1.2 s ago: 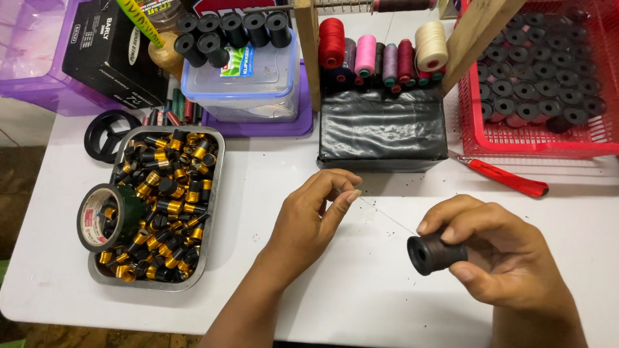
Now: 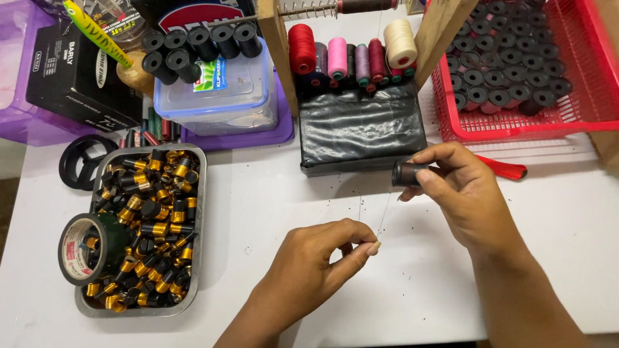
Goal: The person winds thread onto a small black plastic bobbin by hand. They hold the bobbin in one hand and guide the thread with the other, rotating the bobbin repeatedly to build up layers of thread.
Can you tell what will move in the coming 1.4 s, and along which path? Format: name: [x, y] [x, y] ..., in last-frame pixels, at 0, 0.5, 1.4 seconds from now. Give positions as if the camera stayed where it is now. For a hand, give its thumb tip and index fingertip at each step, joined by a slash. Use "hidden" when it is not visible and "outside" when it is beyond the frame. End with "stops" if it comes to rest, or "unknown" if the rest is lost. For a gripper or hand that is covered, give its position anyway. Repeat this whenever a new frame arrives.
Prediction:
small black bobbin with dark thread: [409, 174] [385, 188] [360, 223]
left hand: [375, 247]/[370, 251] [353, 233]/[355, 233] [317, 201]/[319, 200]
right hand: [422, 173]/[418, 161] [389, 187]/[392, 180] [367, 231]/[364, 216]

